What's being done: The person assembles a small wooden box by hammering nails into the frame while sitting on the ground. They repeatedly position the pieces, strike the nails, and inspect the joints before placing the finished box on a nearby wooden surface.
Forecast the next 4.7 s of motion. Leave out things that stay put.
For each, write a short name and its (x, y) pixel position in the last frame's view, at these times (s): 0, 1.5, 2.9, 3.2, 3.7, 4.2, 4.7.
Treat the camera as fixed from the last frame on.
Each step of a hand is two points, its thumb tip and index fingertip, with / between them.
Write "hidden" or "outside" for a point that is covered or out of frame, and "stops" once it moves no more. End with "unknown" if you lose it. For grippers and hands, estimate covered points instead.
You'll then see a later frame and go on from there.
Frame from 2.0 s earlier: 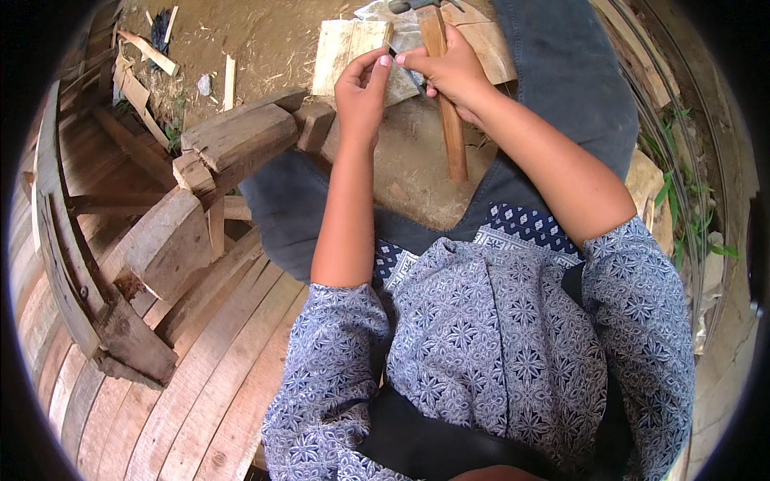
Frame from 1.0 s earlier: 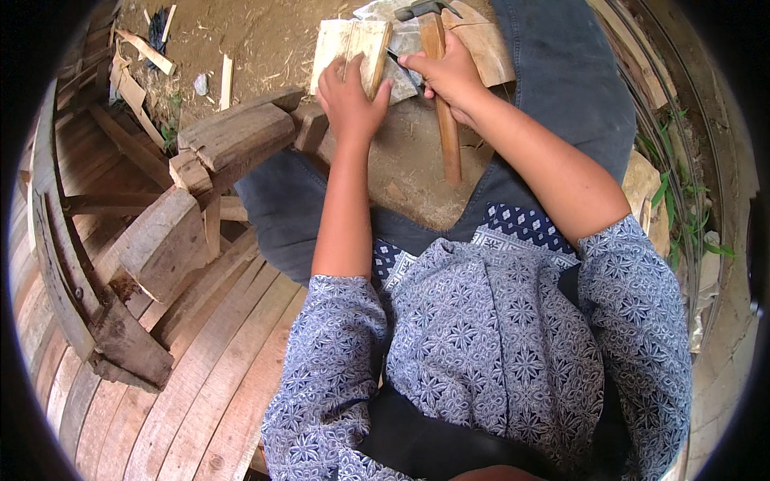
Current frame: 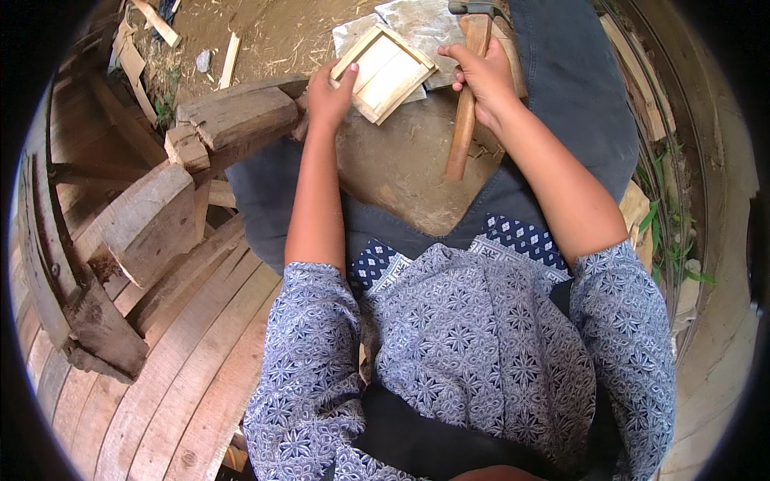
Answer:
claw hammer with wooden handle: (469, 82) (457, 98) (425, 77) (420, 77) (416, 71) (419, 77) (444, 90)
small pale wooden box: (384, 73) (398, 82) stops
left hand: (348, 65)/(340, 63) (366, 60)/(364, 55) (374, 59)/(372, 54) stops
right hand: (444, 46)/(461, 38) (416, 72)/(435, 61) (395, 69)/(386, 39) (391, 74)/(377, 45) (385, 67)/(371, 36) (385, 73)/(373, 47) (414, 87)/(403, 59)

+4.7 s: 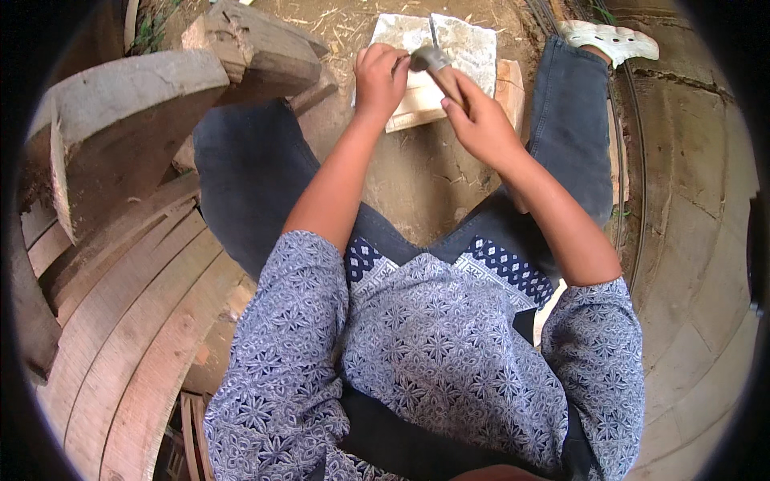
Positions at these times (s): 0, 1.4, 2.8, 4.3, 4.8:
claw hammer with wooden handle: (472, 114) (465, 96) (463, 98) (466, 86) (461, 107)
left hand: (406, 61)/(408, 55) (410, 62)/(404, 56) (407, 71)/(397, 61) (402, 74)/(387, 60) (393, 78)/(389, 61)
right hand: (447, 101)/(446, 72) (439, 78)/(445, 46) (441, 78)/(443, 46) (436, 70)/(442, 48) (443, 94)/(442, 68)

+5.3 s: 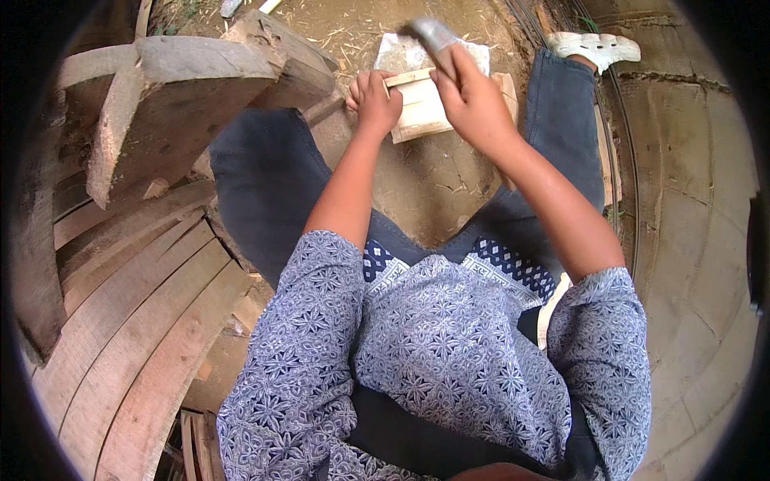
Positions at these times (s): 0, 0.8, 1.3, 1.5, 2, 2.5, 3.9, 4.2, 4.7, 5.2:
claw hammer with wooden handle: (464, 94) (462, 100) (451, 98) (459, 112) (455, 91) (502, 131) (504, 143) (505, 143) (508, 143) (515, 136)
small pale wooden box: (419, 105) (417, 101) (415, 101) (417, 100) (413, 102) (417, 96) (423, 69) (416, 83) (401, 96) (412, 89)
left hand: (395, 91)/(391, 75) (398, 92)/(392, 73) (394, 90)/(388, 72) (402, 90)/(395, 70) (391, 90)/(377, 73) (397, 83)/(397, 63) (384, 110)/(419, 90) (405, 105)/(394, 72) (373, 96)/(365, 76) (376, 87)/(373, 69)
right hand: (439, 75)/(442, 50) (438, 87)/(446, 63) (433, 83)/(440, 66) (445, 84)/(454, 71) (430, 73)/(441, 68) (494, 90)/(492, 92) (478, 122)/(515, 122) (481, 122)/(518, 121) (487, 122)/(521, 120) (495, 113)/(526, 111)

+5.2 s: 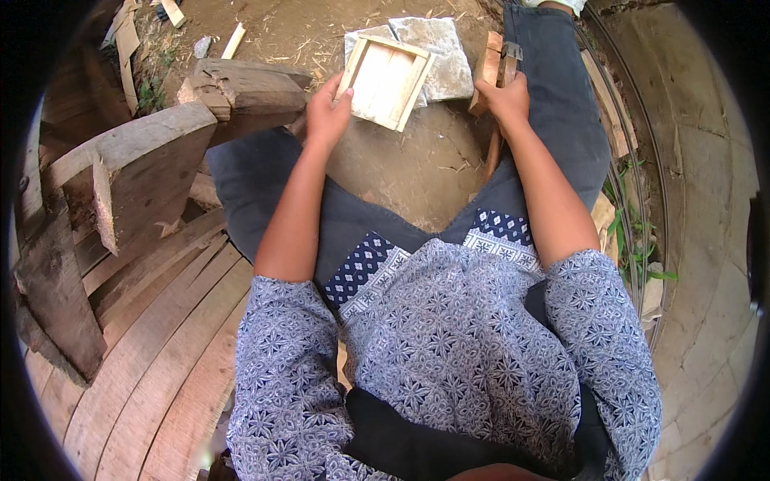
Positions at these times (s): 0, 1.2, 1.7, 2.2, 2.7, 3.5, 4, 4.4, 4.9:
claw hammer with wooden handle: (503, 102) (473, 107) (453, 107) (463, 103) (478, 102) (472, 99) (477, 109) (480, 117) (479, 118)
small pale wooden box: (385, 82) (399, 64) (379, 67) (389, 66) stops
reddish-brown wooden block: (486, 72) (396, 95) stops
left hand: (350, 90)/(344, 73) (380, 78)/(341, 72) (356, 79)/(347, 72) (369, 79)/(348, 66) (339, 112)/(346, 109) (41, 288)/(34, 278) (34, 180)/(34, 178) (39, 166)/(38, 163) (37, 170)/(35, 177)
right hand: (475, 84)/(509, 74) (443, 68)/(461, 75) (415, 78)/(437, 77) (427, 74)/(446, 73) (460, 62)/(463, 69) (473, 59)/(467, 67) (478, 66)/(471, 75) (479, 73)/(473, 82) (477, 76)/(471, 83)

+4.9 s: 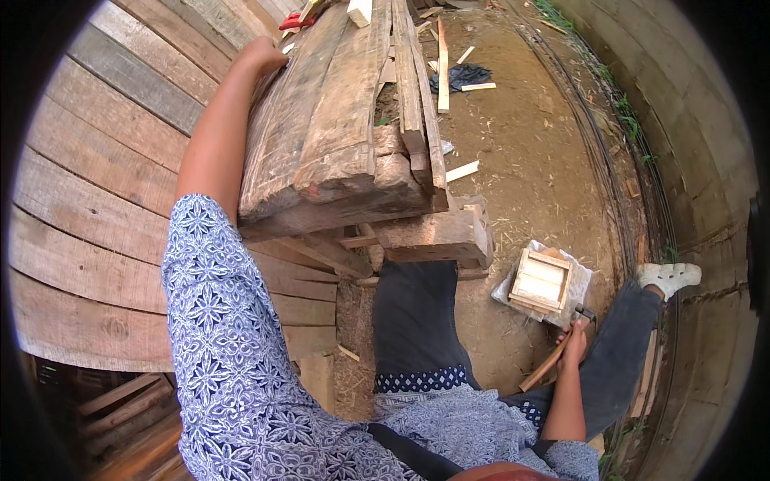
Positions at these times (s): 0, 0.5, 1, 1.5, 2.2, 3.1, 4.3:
claw hammer with wooden handle: (559, 350) (557, 346) (555, 346) (557, 346) (556, 346) (546, 335) (568, 279)
left hand: (283, 59)/(271, 58) (280, 63)/(279, 60) (274, 58)/(274, 54) (288, 56)/(277, 57) (273, 63)/(267, 54) (386, 363)/(415, 333) (529, 303)/(533, 300)
right hand: (579, 320)/(571, 322) (576, 317)/(567, 318) (576, 317)/(567, 319) (576, 316)/(567, 318) (574, 315)/(566, 317) (556, 303)/(556, 308) (562, 250)/(569, 251)

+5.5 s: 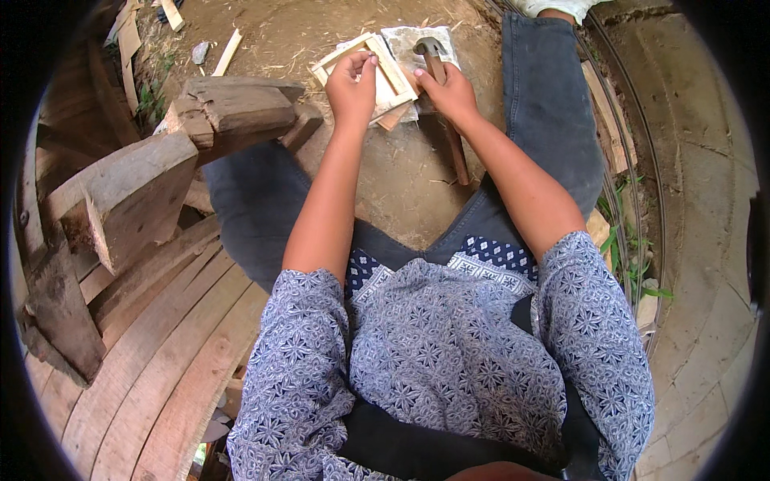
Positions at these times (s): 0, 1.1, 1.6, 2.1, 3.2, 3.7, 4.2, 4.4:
claw hammer with wooden handle: (446, 106) (449, 108) (464, 97) (443, 83) (457, 108) (451, 114) (444, 93) (443, 104)
small metal nail: (372, 55) (385, 58) (388, 58) (388, 60) (394, 58) stops
left hand: (377, 61)/(374, 58) (384, 63)/(382, 58) (386, 63)/(385, 58) (388, 64)/(386, 59) (396, 61)/(388, 61) stops
right hand: (416, 73)/(431, 76) (420, 73)/(431, 75) (428, 64)/(432, 38) (409, 62)/(409, 31) (425, 75)/(432, 47) (416, 84)/(420, 61) (412, 69)/(411, 41) (412, 80)/(414, 70)

